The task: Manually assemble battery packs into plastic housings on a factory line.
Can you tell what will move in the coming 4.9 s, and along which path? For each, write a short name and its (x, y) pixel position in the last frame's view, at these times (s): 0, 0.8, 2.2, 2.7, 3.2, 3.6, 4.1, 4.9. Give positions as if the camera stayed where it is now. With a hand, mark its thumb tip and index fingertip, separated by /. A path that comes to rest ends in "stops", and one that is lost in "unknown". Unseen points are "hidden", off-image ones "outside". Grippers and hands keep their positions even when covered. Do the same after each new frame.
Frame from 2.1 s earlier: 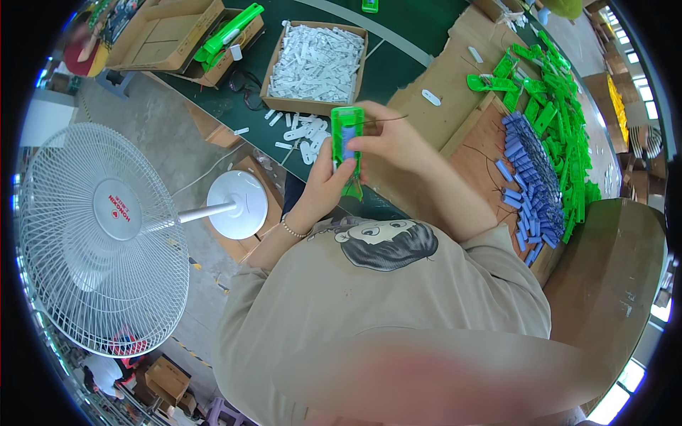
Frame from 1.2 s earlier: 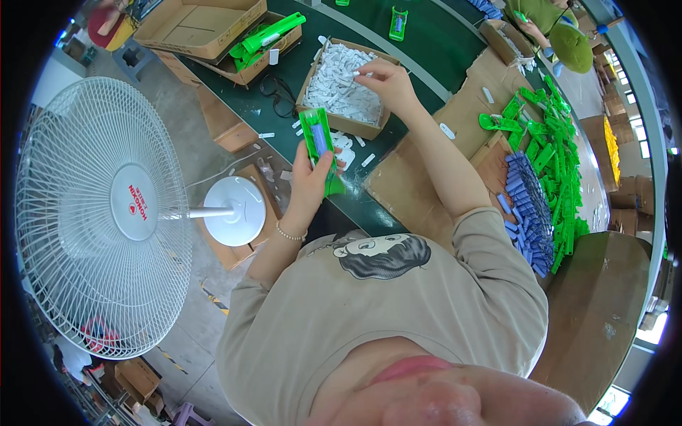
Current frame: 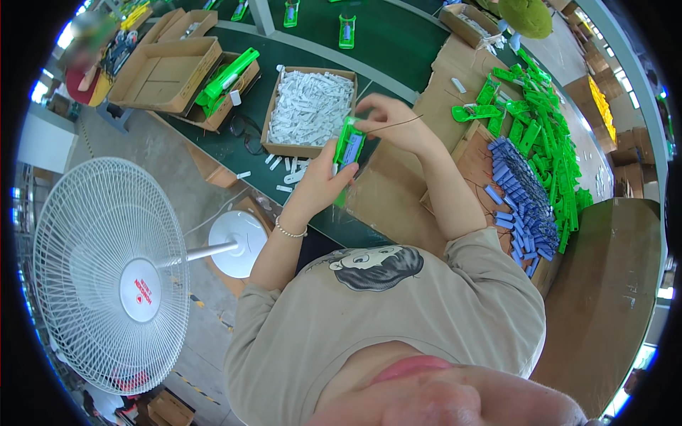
green plastic housing: (347, 152) (388, 54) (364, 37) stops
green plastic housing: (474, 112) (474, 112) (419, 143) (389, 186) (397, 196) (391, 198) stops
blue battery with wires: (352, 148) (390, 53) (365, 37) stops
left hand: (358, 169)/(353, 146) (369, 214)/(374, 197) (398, 162)/(404, 147) (397, 197)/(403, 175) (397, 209)/(403, 189) (393, 206)/(398, 189) stops
right hand: (359, 125)/(362, 123) (390, 69)/(391, 77) (432, 167)/(427, 160) (530, 322)/(532, 317) (505, 354)/(510, 357) (500, 377)/(511, 369) (480, 383)/(490, 366) (488, 367)/(496, 356)

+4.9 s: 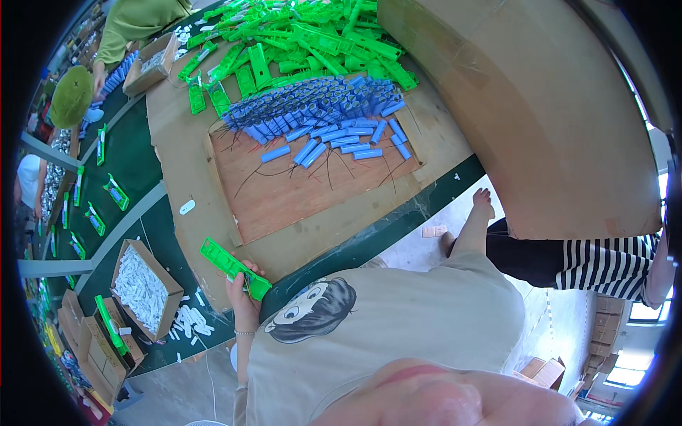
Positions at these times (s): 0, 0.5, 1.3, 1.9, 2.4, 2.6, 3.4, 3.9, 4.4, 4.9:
green plastic housing: (235, 268) (234, 269) (172, 272) (157, 190) (145, 260) (152, 261) (187, 262) (207, 257) (226, 293) (201, 268)
left hand: (242, 273)/(234, 254) (241, 274)/(234, 255) (205, 284)/(177, 271) (223, 308)/(208, 289) (162, 293)/(141, 263) (164, 285)/(145, 262) (198, 283)/(189, 260) (224, 278)/(208, 256) (219, 286)/(196, 258) (217, 280)/(199, 266)
right hand: (499, 212)/(493, 196) (496, 204)/(490, 196) (213, 273)/(209, 269) (186, 229)/(176, 229) (181, 268)/(182, 279) (188, 266)/(191, 281) (200, 258)/(208, 269) (197, 246)/(195, 231) (204, 270)/(197, 269) (209, 267)/(209, 256)

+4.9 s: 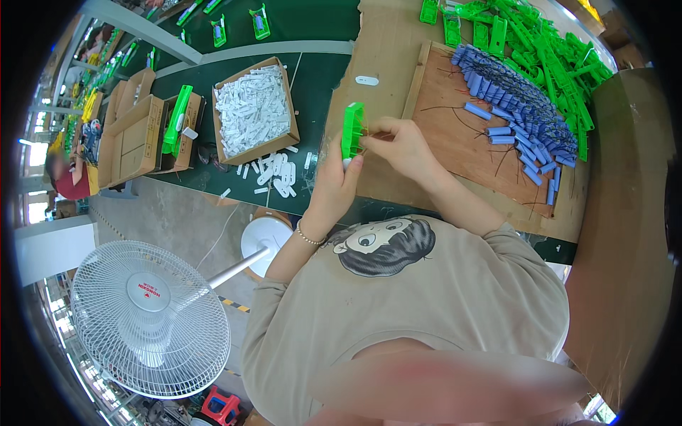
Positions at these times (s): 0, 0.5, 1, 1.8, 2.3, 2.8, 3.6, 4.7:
green plastic housing: (352, 136) (344, 139) (346, 144) (345, 150) (313, 179) (291, 190) (277, 178) (281, 172)
blue battery with wires: (478, 111) (478, 111) (475, 109) (330, 152) (280, 187) (259, 197) (250, 180) (261, 171)
left hand: (359, 159)/(351, 133) (353, 151)/(348, 134) (356, 154)/(358, 140) (346, 172)/(331, 145) (295, 193)/(295, 173) (271, 201)/(273, 193) (263, 184)/(263, 179) (266, 178)/(264, 170)
right hand: (364, 142)/(367, 133) (359, 167)/(364, 166) (475, 113)/(476, 101) (338, 152)/(335, 128) (282, 185)/(280, 180) (261, 109)/(262, 103) (282, 115)/(280, 106) (274, 116)/(275, 111)

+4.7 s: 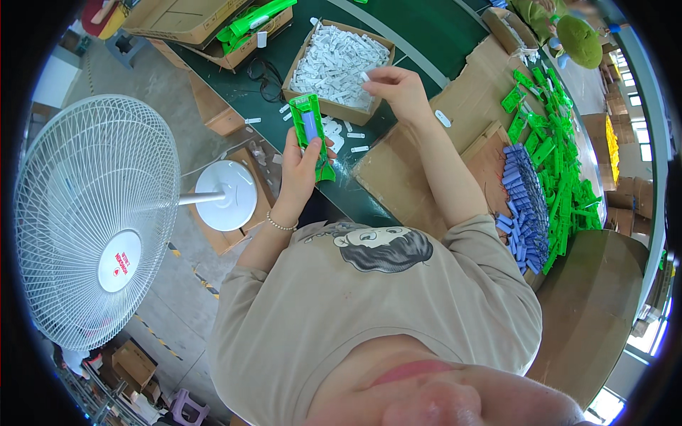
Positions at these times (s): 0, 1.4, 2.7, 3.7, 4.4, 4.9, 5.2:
green plastic housing: (311, 135) (361, 144) (460, 42) stops
green plastic housing: hidden hidden hidden (455, 151) (400, 82) (408, 132) (430, 146)
blue battery with wires: (310, 127) (360, 140) (453, 36) (453, 36) hidden hidden hidden
small white plastic clip: (365, 77) (390, 118) hidden hidden hidden hidden hidden
left hand: (319, 140)/(318, 130) (372, 160)/(366, 139) (352, 179)/(356, 161) (442, 153)/(456, 141) (402, 107)/(401, 80) (405, 143)/(412, 126) (414, 161)/(421, 141)
right hand: (367, 89)/(370, 84) (396, 129)/(392, 139) (483, 83)/(490, 89) (480, 133)/(482, 107) (439, 173)/(430, 161) (475, 163)/(458, 143) (447, 170)/(443, 186)

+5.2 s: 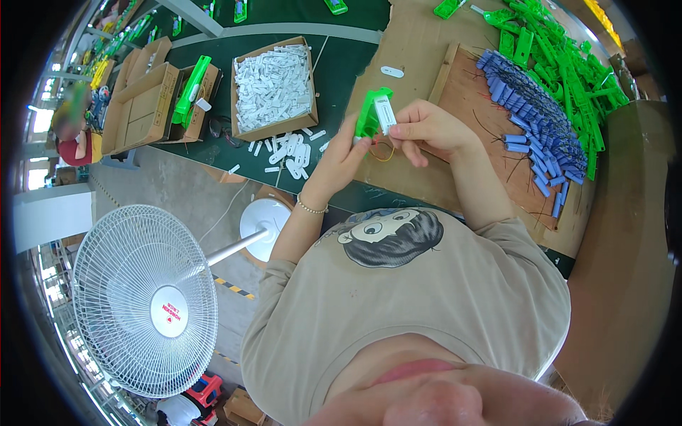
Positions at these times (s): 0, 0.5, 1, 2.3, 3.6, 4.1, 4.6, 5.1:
green plastic housing: (370, 115) (382, 129) (377, 163) (357, 128) (371, 131) (361, 137) (348, 143) (324, 152)
blue battery with wires: hidden hidden hidden hidden (401, 128) (366, 132) (348, 133) (321, 141)
left hand: (367, 137)/(367, 113) (391, 156)/(382, 121) (377, 152)/(378, 124) (364, 138)/(359, 119) (376, 149)/(372, 124) (371, 155)/(363, 124) (353, 145)/(353, 134) (327, 154)/(327, 143)
right hand: (393, 131)/(400, 147) (389, 107)/(387, 101) (389, 125)/(376, 116) (373, 155)/(382, 156) (412, 121)/(414, 109) (371, 124)/(373, 108) (355, 106)/(353, 104) (392, 36)/(391, 31)

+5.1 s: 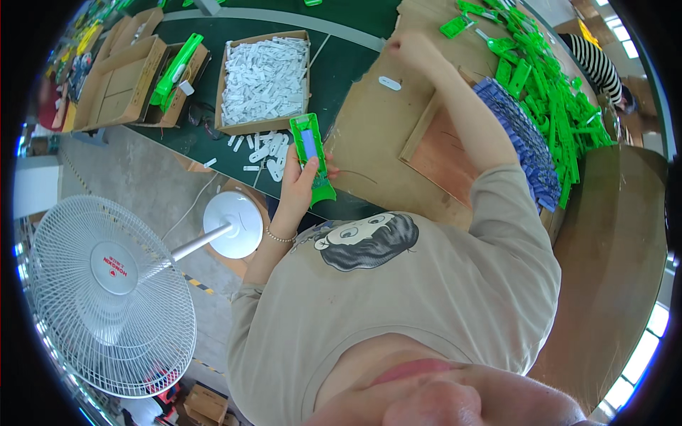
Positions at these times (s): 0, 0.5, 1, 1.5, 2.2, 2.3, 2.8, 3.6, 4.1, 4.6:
green plastic housing: (311, 155) (288, 158) (258, 171) (252, 148) (307, 161) (310, 161) (313, 172) (335, 74) (366, 1) outside
blue battery with wires: (309, 144) (287, 150) (255, 165) (253, 150) (306, 155) (312, 156) (316, 159) (350, 62) (368, 4) outside
small white plastic clip: hidden hidden (282, 63) (301, 139) (317, 117) (313, 119) hidden hidden hidden hidden
left hand: (314, 158)/(314, 146) (304, 161)/(299, 148) (276, 169)/(273, 160) (298, 149)/(272, 125) (329, 168)/(315, 140) (331, 171)/(318, 138) (315, 161)/(328, 146) (323, 186)/(321, 174) (327, 194)/(330, 186) (316, 187)/(325, 182)
right hand: (397, 47)/(397, 41) (297, 62)/(294, 58) (289, 69)/(287, 65) (304, 140)/(297, 136) (329, 117)/(337, 132) (325, 122)/(328, 133) (321, 123)/(326, 136) (374, 50)/(368, 65) (372, 15)/(371, 18) (483, 124)/(500, 107)

